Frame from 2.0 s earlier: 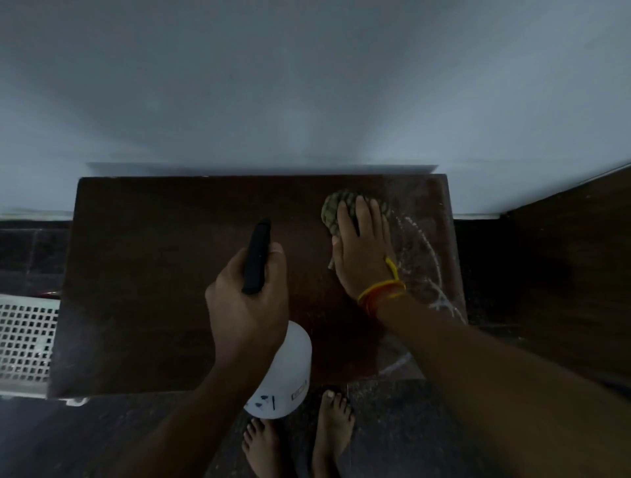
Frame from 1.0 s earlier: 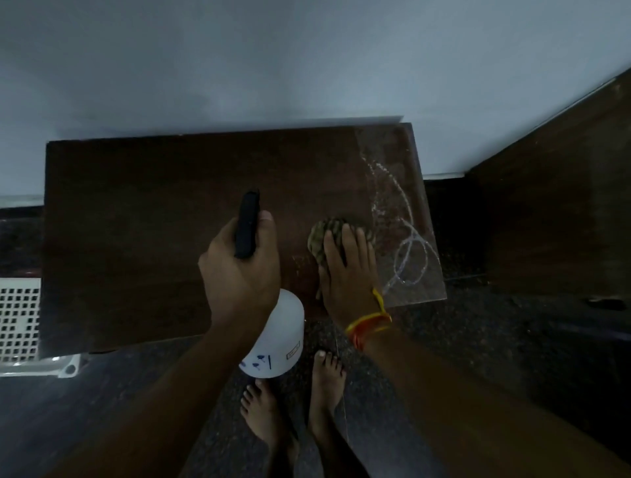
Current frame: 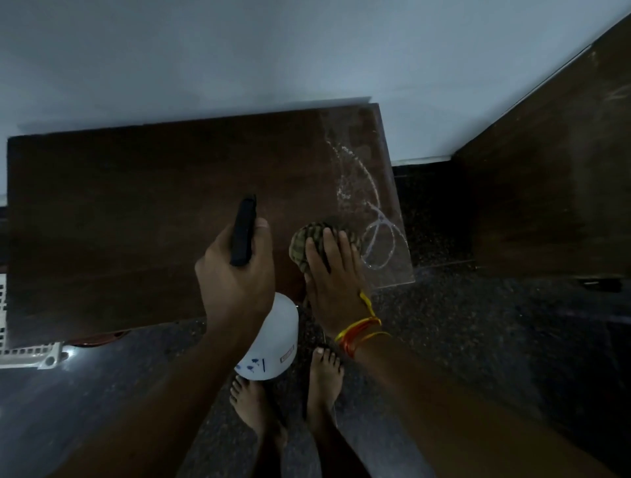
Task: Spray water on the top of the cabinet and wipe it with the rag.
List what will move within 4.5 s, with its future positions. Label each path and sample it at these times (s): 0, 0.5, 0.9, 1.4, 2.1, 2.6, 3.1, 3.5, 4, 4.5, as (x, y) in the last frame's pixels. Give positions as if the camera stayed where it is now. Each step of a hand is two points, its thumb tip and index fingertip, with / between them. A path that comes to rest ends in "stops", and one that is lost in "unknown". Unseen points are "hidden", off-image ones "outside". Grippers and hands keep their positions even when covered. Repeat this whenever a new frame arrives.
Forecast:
white spray bottle with black nozzle: (275, 332) (297, 324) (311, 324) (329, 319) (327, 288) (317, 256) (307, 245) (297, 232) (287, 229) (285, 215)
green checkered rag: (319, 245) (336, 226) (353, 239) (383, 236) (376, 194) (362, 165) (351, 150) (345, 152) (342, 133) (332, 120)
left hand: (260, 217)/(266, 246) (284, 207)/(292, 233) (296, 209)/(304, 234) (321, 207)/(330, 233) (315, 181)/(323, 203) (301, 153)/(308, 175) (289, 143)/(298, 168) (284, 132)/(291, 155) (271, 127)/(279, 156) (270, 115)/(277, 144)
right hand: (311, 273)/(313, 241) (324, 252)/(330, 223) (341, 266)/(345, 236) (369, 262)/(377, 233) (363, 215)/(372, 185) (348, 188)/(354, 156) (338, 173)/(341, 144) (334, 175)/(336, 148) (330, 155)/(334, 129) (321, 143)/(323, 116)

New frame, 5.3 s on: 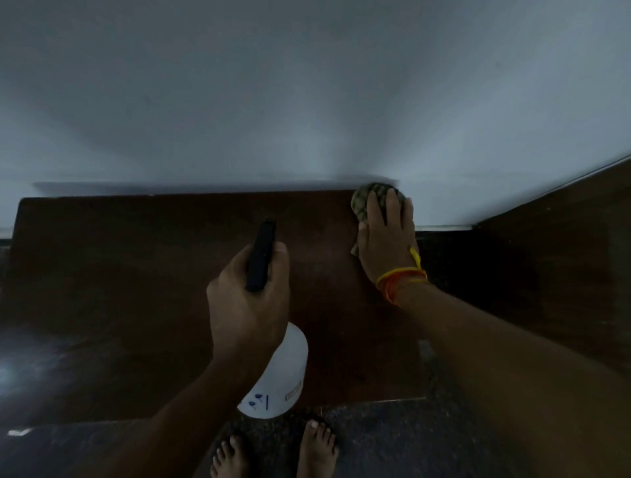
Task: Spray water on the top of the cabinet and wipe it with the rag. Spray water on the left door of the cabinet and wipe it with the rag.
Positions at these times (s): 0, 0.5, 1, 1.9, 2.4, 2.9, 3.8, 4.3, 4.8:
white spray bottle with black nozzle: (284, 365) (285, 385) (286, 447) outside outside outside outside outside outside
green checkered rag: (377, 204) (383, 204) (388, 250) (380, 353) (352, 373) (273, 367) (188, 438) (192, 461) (192, 462)
left hand: (281, 246)/(284, 271) (281, 264)/(286, 289) (282, 311)/(285, 343) outside outside outside outside outside outside
right hand: (365, 223)/(376, 193) (375, 221)/(385, 193) (378, 271)/(390, 242) (358, 371)/(375, 339) (336, 395)/(345, 360) (262, 382)/(268, 350) (201, 452)/(194, 430) (199, 477)/(201, 454) (195, 476)/(202, 455)

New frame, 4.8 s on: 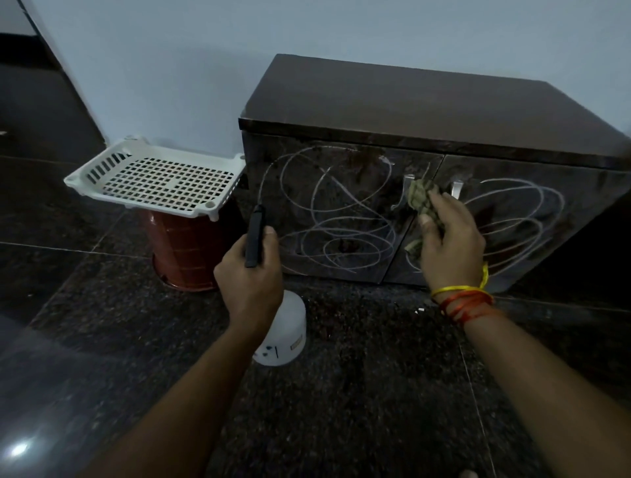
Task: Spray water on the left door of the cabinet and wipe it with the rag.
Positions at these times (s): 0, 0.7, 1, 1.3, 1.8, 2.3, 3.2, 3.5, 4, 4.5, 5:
white spray bottle with black nozzle: (285, 323) (305, 345) (325, 353) (345, 345) (316, 365) (278, 369) (311, 360) (296, 368) (298, 400) (328, 370) (339, 323)
green checkered rag: (422, 202) (409, 221) (416, 233) (426, 248) (419, 248) (401, 245) (418, 252) (414, 251) (412, 251) (429, 200) (413, 152)
left hand: (267, 227)/(273, 258) (306, 255)/(302, 284) (341, 265)/(336, 292) (361, 255)/(355, 285) (345, 280)/(336, 308) (276, 278)/(275, 307) (315, 269)/(311, 300) (295, 276)/(294, 307) (322, 308)/(314, 334) (341, 285)/(337, 310) (351, 248)/(345, 271)
right hand: (426, 216)/(434, 193) (414, 231)/(423, 211) (420, 241)/(428, 223) (430, 258)/(438, 241) (423, 256)/(432, 241) (406, 253)/(414, 238) (424, 259)/(431, 243) (419, 257)/(427, 241) (416, 259)/(424, 243) (434, 214)/(444, 192) (392, 175)/(411, 141)

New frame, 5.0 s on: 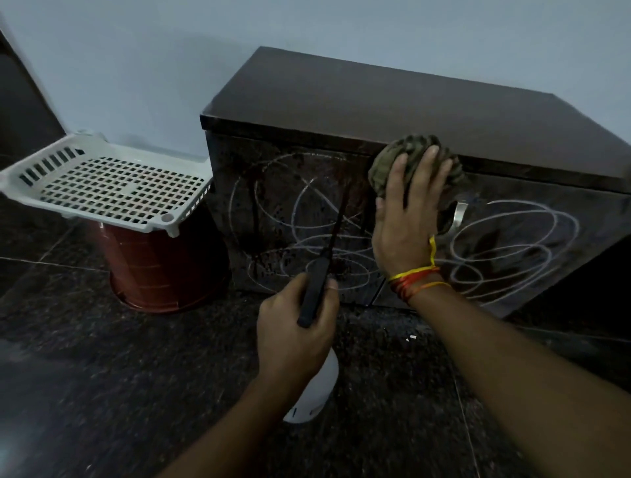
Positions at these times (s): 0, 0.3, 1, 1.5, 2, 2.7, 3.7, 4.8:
white spray bottle with black nozzle: (315, 381) (317, 362) (284, 372) (262, 366) (239, 369) (227, 346) (200, 354) (200, 360)
green checkered rag: (412, 166) (403, 171) (338, 161) (303, 155) (285, 154) (298, 163) (242, 151) (248, 208)
left hand: (334, 285)/(327, 309) (329, 274)/(329, 287) (293, 277)/(293, 295) (266, 268)/(265, 296) (246, 270)/(247, 294) (222, 255)/(230, 274) (185, 262)/(199, 275) (185, 272)/(197, 285)
right hand: (386, 192)/(410, 153) (388, 201)/(386, 159) (350, 185)/(316, 152) (317, 181)/(279, 150) (303, 180)/(261, 148) (299, 189)/(272, 158) (253, 170)/(218, 138) (256, 229)/(228, 208)

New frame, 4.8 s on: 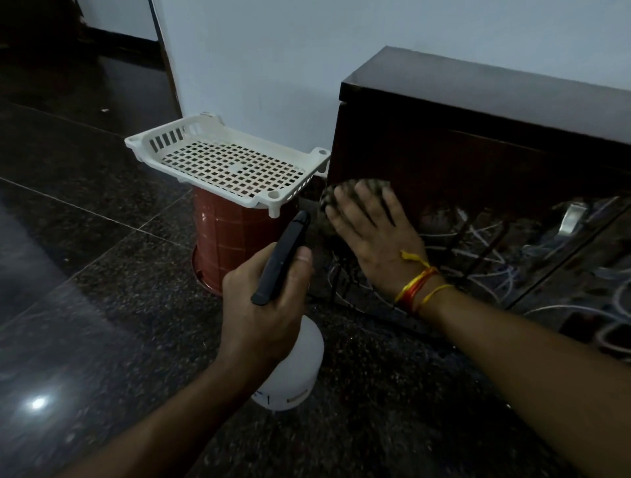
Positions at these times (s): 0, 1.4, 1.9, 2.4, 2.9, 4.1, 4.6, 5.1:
white spray bottle with black nozzle: (296, 358) (287, 375) (306, 345) (309, 347) (356, 329) (380, 359) (387, 368) (398, 369)
green checkered rag: (355, 202) (327, 275) (330, 283) (358, 300) (383, 305) (427, 247) (442, 222) (465, 203)
left hand: (302, 247)/(303, 269) (300, 285)/(301, 302) (306, 254)/(304, 272) (309, 252)/(308, 271) (355, 229)/(360, 245) (386, 262)/(388, 278) (391, 271)/(395, 286) (404, 276)/(405, 289)
right hand: (358, 227)/(334, 198) (327, 298)/(304, 275) (331, 307)/(308, 286) (365, 314)/(343, 295) (385, 321)/(366, 300) (421, 265)/(421, 234) (426, 242)/(443, 206) (446, 226)/(468, 188)

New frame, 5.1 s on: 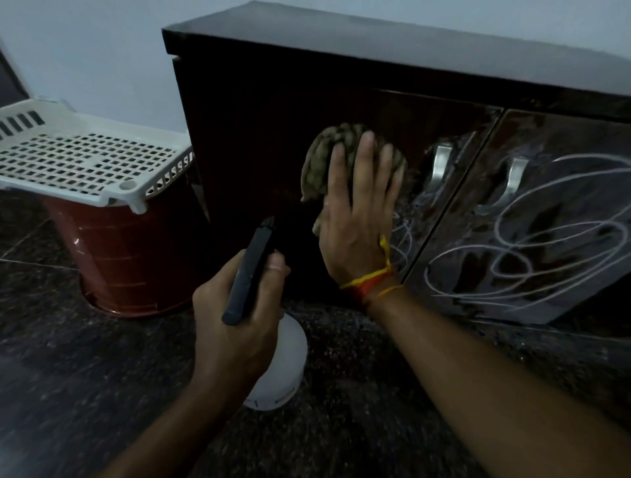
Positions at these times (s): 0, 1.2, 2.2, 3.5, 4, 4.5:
white spray bottle with black nozzle: (283, 356) (302, 356) (297, 357) (291, 354) (303, 348) (315, 342)
green checkered rag: (347, 162) (360, 199) (373, 226) (363, 293) (374, 271) (386, 244)
left hand: (274, 252)/(287, 265) (293, 258)/(304, 263) (288, 268)/(298, 266) (281, 262)/(285, 255) unknown
right hand: (336, 189)/(345, 145) (350, 220)/(356, 184) (359, 248)/(381, 213) (350, 291)/(393, 292) unknown

